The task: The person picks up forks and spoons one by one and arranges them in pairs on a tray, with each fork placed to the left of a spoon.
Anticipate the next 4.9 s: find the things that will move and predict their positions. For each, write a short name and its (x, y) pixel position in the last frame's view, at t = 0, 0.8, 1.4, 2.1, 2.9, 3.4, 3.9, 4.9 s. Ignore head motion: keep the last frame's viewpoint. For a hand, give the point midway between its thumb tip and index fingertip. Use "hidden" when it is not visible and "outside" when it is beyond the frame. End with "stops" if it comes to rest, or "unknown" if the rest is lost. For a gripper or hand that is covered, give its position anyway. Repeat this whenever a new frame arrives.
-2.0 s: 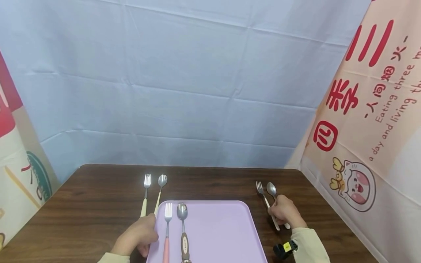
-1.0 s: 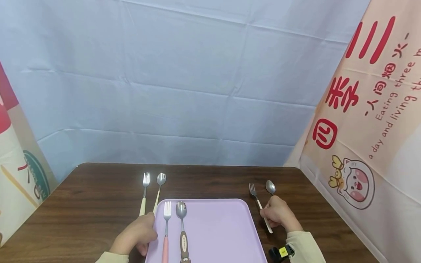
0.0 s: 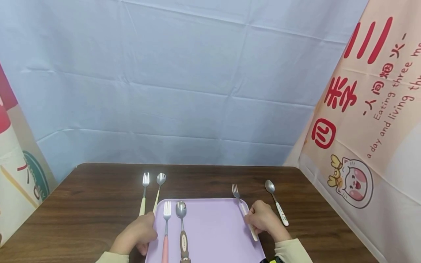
fork with slim cream handle: (244, 210) (232, 216) (222, 222) (210, 228) (203, 231) (202, 231) stops
right hand: (255, 219) (242, 226) (233, 232) (221, 240) (212, 243) (210, 244) (209, 244) (206, 241)

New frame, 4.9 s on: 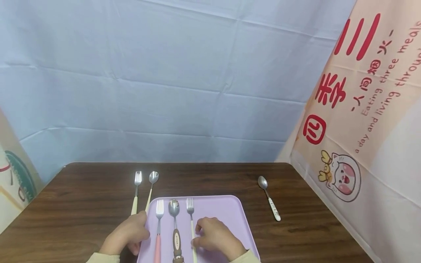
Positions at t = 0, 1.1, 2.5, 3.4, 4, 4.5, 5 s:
right hand: (199, 239) (203, 228) (241, 209) (262, 208) (273, 211) (278, 215) (282, 219)

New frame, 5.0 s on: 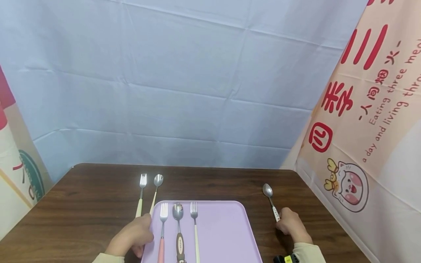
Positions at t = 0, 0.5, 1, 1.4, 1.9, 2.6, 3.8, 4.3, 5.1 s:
spoon with white patterned handle: (274, 207) (274, 208) (274, 208) (273, 208) (271, 208) (272, 204) (249, 209) (239, 214) (223, 223)
right hand: (286, 226) (284, 226) (285, 225) (285, 226) (283, 223) (285, 222) (262, 225) (252, 229) (238, 241)

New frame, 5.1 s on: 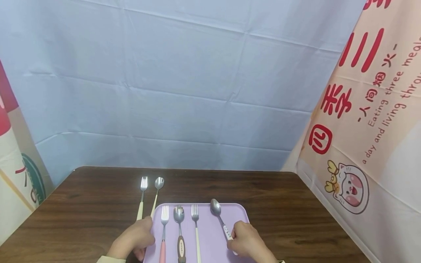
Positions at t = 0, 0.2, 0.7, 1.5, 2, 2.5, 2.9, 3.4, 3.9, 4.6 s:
spoon with white patterned handle: (224, 225) (220, 228) (218, 230) (215, 233) stops
right hand: (239, 243) (236, 246) (232, 250) (225, 252) (222, 253) (219, 251) stops

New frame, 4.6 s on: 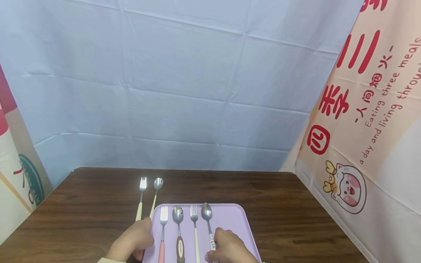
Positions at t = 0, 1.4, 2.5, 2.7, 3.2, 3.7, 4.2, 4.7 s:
left hand: (153, 236) (153, 233) (152, 223) (152, 221) (149, 215) (147, 212) stops
right hand: (216, 251) (218, 244) (238, 244) (249, 244) (260, 241) (265, 248) stops

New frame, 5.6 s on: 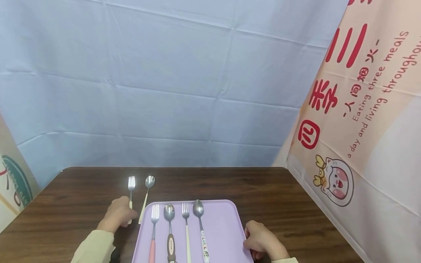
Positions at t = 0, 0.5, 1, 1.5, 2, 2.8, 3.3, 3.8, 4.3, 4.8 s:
fork with thick pale yellow handle: (131, 199) (132, 200) (130, 197) (131, 196) (137, 199) (148, 206) (161, 210) (173, 215) (184, 220) (195, 225)
left hand: (136, 214) (135, 214) (131, 211) (132, 211) (140, 214) (152, 224) (166, 227) (179, 230) (189, 231) (201, 237)

